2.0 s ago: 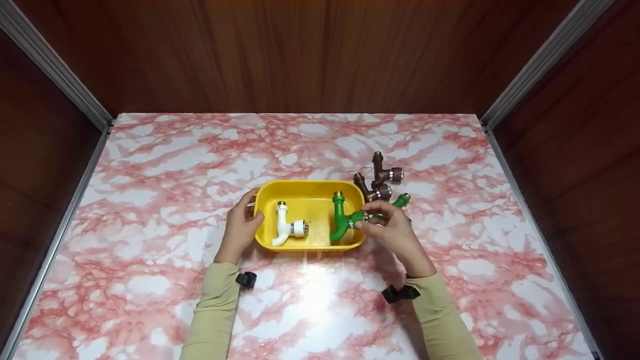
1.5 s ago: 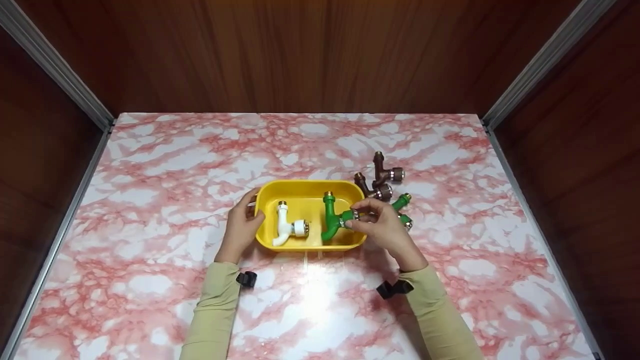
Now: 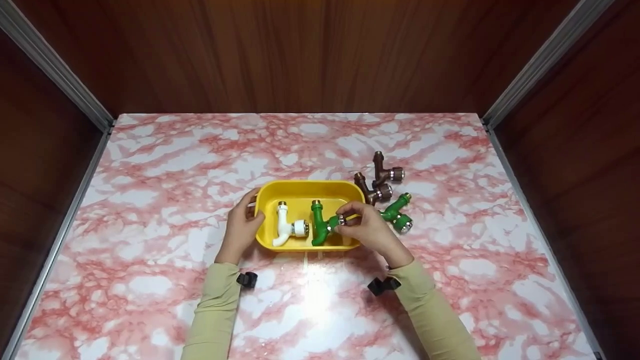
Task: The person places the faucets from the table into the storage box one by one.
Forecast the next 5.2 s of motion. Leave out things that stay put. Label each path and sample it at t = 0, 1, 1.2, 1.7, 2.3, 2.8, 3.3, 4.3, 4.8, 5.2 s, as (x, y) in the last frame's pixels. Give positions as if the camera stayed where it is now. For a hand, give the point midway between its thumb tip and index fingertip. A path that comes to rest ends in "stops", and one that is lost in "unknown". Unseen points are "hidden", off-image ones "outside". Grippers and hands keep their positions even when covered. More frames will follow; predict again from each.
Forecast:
right hand: (342, 219) (335, 221) (334, 222) (334, 222) (335, 221) (336, 210) (339, 203) (343, 201) (343, 205) (348, 205)

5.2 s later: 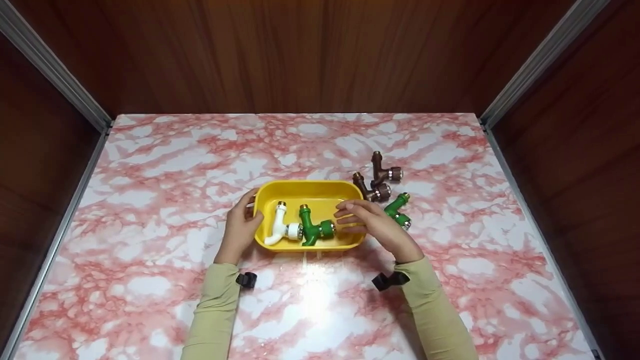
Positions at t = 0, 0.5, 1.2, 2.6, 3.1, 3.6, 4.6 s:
right hand: (346, 204) (356, 202) (375, 198) (413, 201) (420, 204) (427, 206) (427, 207)

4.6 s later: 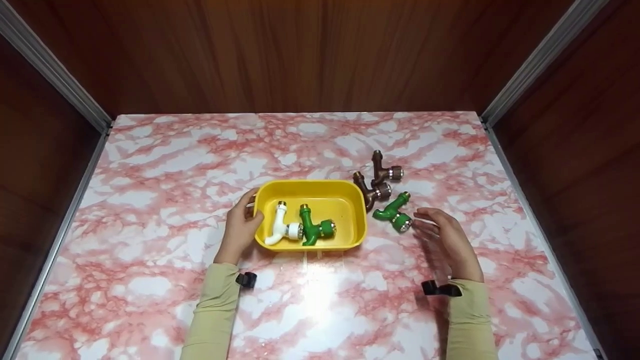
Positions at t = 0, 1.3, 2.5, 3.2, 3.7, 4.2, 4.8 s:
right hand: (427, 206) (409, 213) (412, 214) (413, 213) (417, 213) stops

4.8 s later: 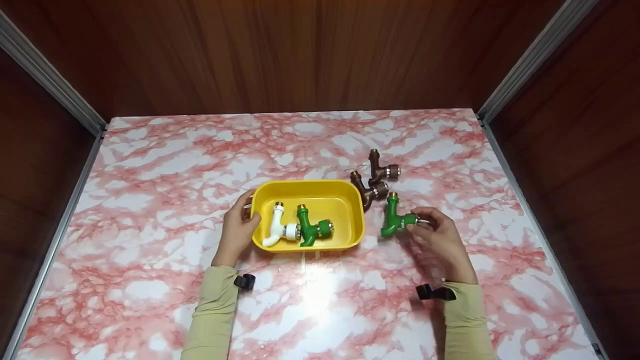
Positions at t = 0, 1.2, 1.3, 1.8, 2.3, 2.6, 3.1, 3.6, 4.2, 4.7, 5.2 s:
green faucet: (394, 220) (378, 219) (379, 219) (380, 218) (371, 216) (361, 217) (349, 215) (340, 217) (329, 218) stops
right hand: (415, 216) (398, 216) (398, 215) (400, 214) (391, 213) (381, 213) (369, 210) (361, 212) (350, 213) stops

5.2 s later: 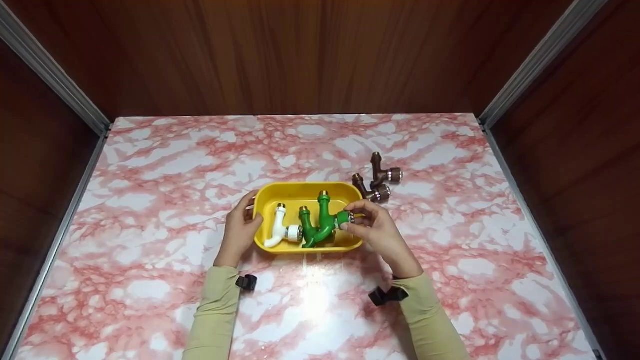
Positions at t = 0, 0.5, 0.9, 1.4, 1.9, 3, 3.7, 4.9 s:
green faucet: (328, 221) (325, 220) (321, 221) (313, 222) (304, 224) (295, 224) (289, 226) (285, 228)
right hand: (349, 215) (346, 215) (342, 215) (332, 216) (323, 218) (313, 220) (307, 220) (303, 225)

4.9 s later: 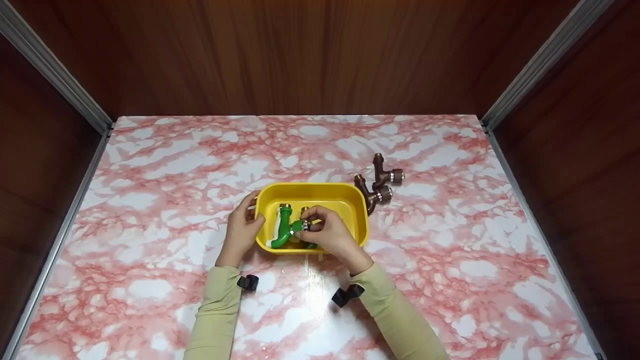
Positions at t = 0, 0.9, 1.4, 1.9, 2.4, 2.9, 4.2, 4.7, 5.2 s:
right hand: (305, 225) (301, 227) (302, 229) (303, 229) (306, 220) (315, 213) (345, 202) (356, 200) (368, 197)

